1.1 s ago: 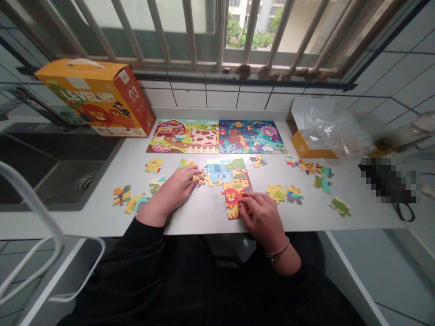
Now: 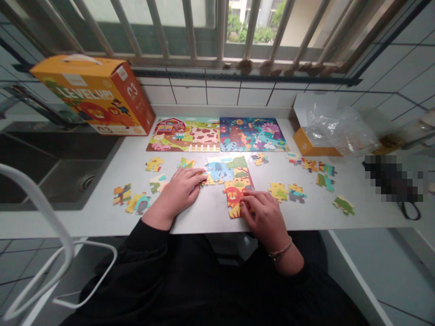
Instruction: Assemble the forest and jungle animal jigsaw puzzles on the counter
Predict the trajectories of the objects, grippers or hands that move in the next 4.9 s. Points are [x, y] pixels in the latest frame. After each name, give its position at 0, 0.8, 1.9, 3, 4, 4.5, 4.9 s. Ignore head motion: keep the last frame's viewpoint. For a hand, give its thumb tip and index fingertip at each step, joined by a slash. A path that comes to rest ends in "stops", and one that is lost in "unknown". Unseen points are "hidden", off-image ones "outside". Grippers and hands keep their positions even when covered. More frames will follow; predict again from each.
left hand: [197, 185]/[209, 179] [205, 187]/[210, 185] [206, 186]/[207, 187] [206, 187]/[202, 191] [195, 176]/[194, 177] [196, 177]/[195, 171] [200, 180]/[199, 173]
right hand: [243, 204]/[241, 203] [243, 205]/[241, 204] [243, 204]/[241, 203] [243, 203]/[241, 203] [292, 166]/[300, 163] [290, 162]/[296, 162] [289, 161]/[295, 162]

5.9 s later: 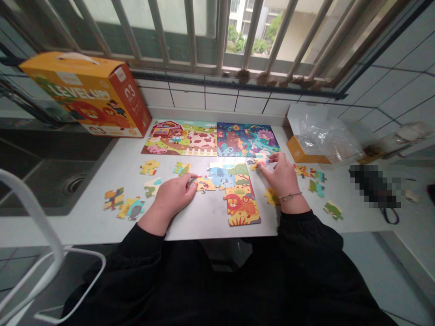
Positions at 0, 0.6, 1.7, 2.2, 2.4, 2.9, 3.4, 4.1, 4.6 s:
pale blue and red edge puzzle piece: [263, 158] [217, 172] [204, 170] [204, 170] [205, 170] stops
left hand: [196, 184]/[196, 178] [220, 181]/[218, 173] [205, 175]/[207, 173] [202, 178]/[207, 174] [202, 179]/[209, 176] [204, 177]/[210, 174] stops
right hand: [259, 164]/[268, 159] [230, 174]/[228, 175] stops

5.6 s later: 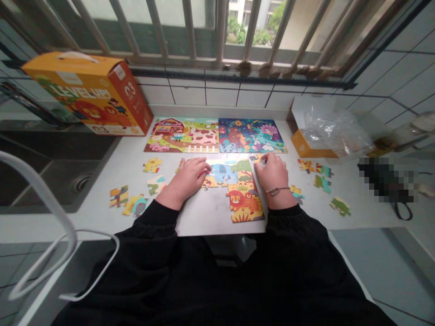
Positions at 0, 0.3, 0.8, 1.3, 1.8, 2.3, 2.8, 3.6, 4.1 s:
yellow, navy and grey puzzle piece: [258, 158] [259, 157] [250, 160] [242, 163] [242, 156] [245, 154] [243, 155] [243, 155] [237, 159]
green and yellow foliage puzzle piece: [180, 164] [180, 164] [180, 164] [180, 164] [186, 164] [184, 165] [185, 163] [203, 160] [202, 161]
left hand: [205, 172]/[211, 172] [202, 170]/[206, 165] [197, 168]/[201, 163] [188, 163]/[186, 161] [191, 165]/[189, 161] [193, 168]/[181, 163] [191, 167]/[180, 158] [199, 165]/[196, 159] [197, 164]/[196, 162]
right hand: [257, 164]/[261, 160] [256, 163]/[261, 150] [255, 154]/[255, 156] [247, 157]/[249, 158] [248, 157]/[250, 155] [247, 157]/[252, 157] [246, 158]/[249, 154] [243, 162]/[247, 148] [237, 170]/[239, 154]

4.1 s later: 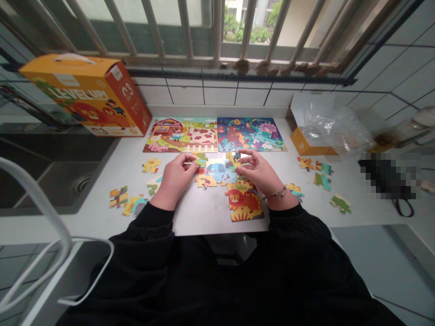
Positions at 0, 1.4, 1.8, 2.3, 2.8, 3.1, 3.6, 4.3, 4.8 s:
yellow, navy and grey puzzle piece: [235, 158] [208, 195] [205, 197] stops
green and yellow foliage puzzle piece: [200, 160] [199, 160] [199, 161] [200, 161] [198, 159] [198, 158] [197, 160] [210, 170] [216, 179]
left hand: [196, 164]/[195, 161] [194, 165]/[194, 163] [194, 165]/[194, 163] [194, 164]/[193, 162] [193, 164]/[190, 159] [193, 165]/[189, 156] [196, 163]/[193, 156] [215, 179]/[210, 177] [218, 186]/[211, 189]
right hand: [236, 170]/[238, 153] [210, 206]/[206, 198] [207, 209]/[203, 199] [206, 210]/[203, 201] [205, 210]/[201, 202] [208, 206]/[202, 203] [208, 202]/[205, 197] [218, 177]/[214, 170] [210, 194]/[209, 173]

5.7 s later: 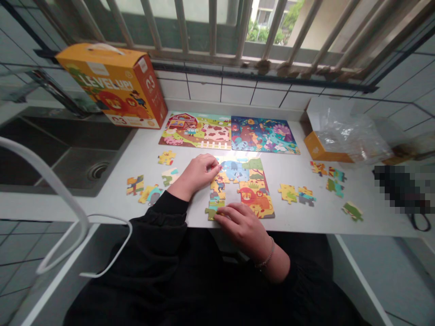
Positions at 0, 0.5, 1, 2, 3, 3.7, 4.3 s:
right hand: [220, 223]/[211, 220] [219, 223]/[214, 218] [219, 221]/[212, 214] [218, 219]/[211, 211] [215, 214]/[209, 209] [317, 171]/[322, 169] [312, 168]/[314, 169]

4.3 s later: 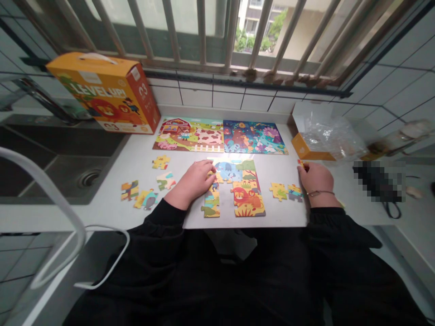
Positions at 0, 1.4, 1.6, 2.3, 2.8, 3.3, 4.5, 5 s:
yellow puzzle piece with grey animal in teal pond: [146, 199] [148, 199] [158, 197] [173, 201] stops
yellow puzzle piece with small red marks: [160, 162] [160, 162] [160, 162] [160, 162] [161, 162] [203, 172] [225, 188] [226, 191]
left hand: [214, 177]/[217, 175] [152, 204]/[134, 204] [156, 206]/[149, 199] [163, 182]/[149, 177] [166, 166]/[153, 166] [204, 177]/[197, 162] [223, 190]/[219, 190] [230, 198]/[230, 190]

